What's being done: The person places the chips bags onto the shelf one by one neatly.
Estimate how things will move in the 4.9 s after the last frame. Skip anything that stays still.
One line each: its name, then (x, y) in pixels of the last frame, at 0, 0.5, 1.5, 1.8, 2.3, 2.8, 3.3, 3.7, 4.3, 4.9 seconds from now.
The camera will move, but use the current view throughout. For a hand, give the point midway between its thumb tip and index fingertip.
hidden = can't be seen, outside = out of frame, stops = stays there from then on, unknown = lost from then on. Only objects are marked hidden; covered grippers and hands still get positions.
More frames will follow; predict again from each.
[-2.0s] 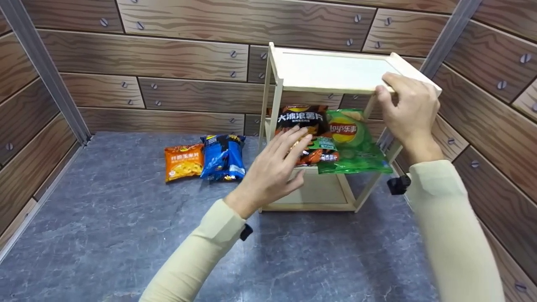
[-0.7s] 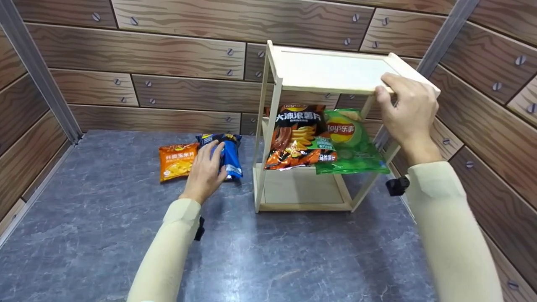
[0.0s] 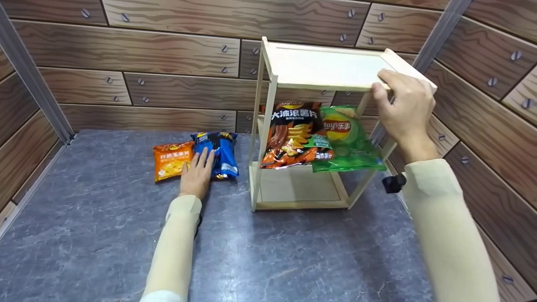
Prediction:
blue chips bag: (216, 154) (219, 156) (223, 161) (224, 165) (217, 167) (210, 170) (206, 178) (216, 185) stops
left hand: (219, 166) (226, 169) (222, 178) (219, 178) (207, 185) (207, 195) (223, 203) (242, 218) (240, 189) (244, 198)

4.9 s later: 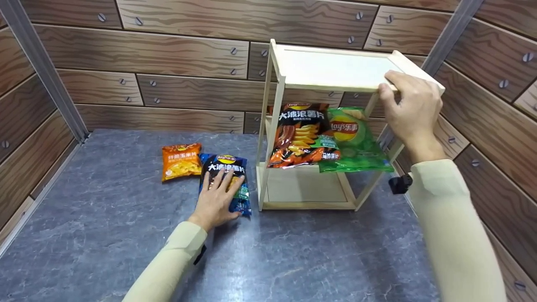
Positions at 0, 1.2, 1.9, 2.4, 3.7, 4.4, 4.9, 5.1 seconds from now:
blue chips bag: (225, 185) (223, 184) (225, 184) (227, 188) (224, 209) (235, 223) (271, 232) (276, 228)
left hand: (251, 198) (240, 194) (235, 191) (231, 193) (225, 219) (230, 229) (268, 236) (275, 233)

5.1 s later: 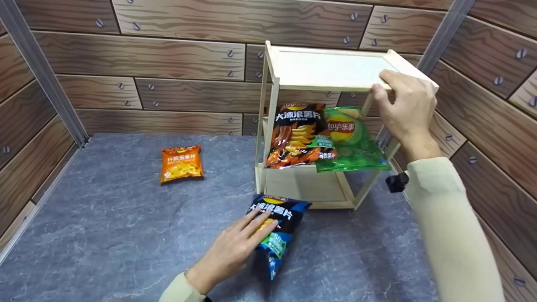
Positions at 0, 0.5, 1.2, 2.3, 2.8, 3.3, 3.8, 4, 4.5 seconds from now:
blue chips bag: (274, 228) (289, 238) (307, 201) (320, 185) (330, 187) (334, 190) stops
left hand: (273, 233) (287, 242) (309, 208) (328, 183) (341, 191) (346, 202) (349, 201) (351, 201) (343, 201)

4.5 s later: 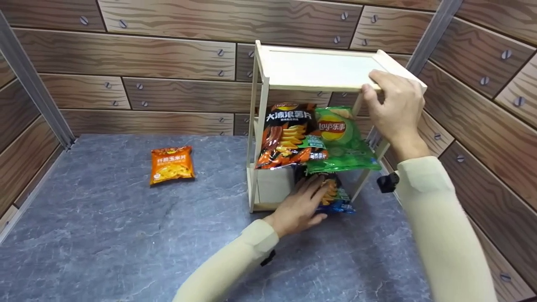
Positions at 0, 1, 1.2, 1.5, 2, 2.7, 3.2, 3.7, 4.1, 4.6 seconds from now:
small orange chips bag: (172, 165) (172, 165) (172, 165) (172, 165) (172, 165) (172, 164) (170, 166) (174, 176) (182, 188) (185, 191)
left hand: (334, 201) (267, 202) (247, 196) (220, 186) (197, 176) (194, 179) (192, 183) (193, 197) (199, 205) (212, 199)

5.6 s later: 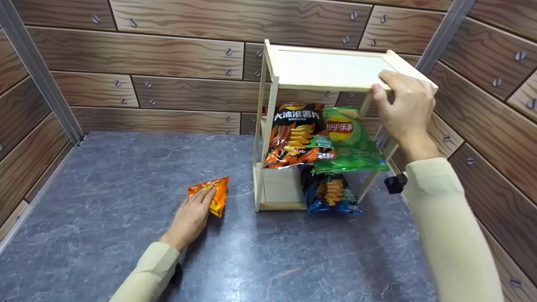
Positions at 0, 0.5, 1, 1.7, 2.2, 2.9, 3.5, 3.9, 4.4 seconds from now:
small orange chips bag: (209, 197) (228, 200) (251, 208) (287, 202) (289, 182) (284, 179) (283, 187) stops
left hand: (221, 199) (233, 202) (252, 211) (288, 202) (296, 184) (293, 180) (301, 198) (302, 195) (299, 195)

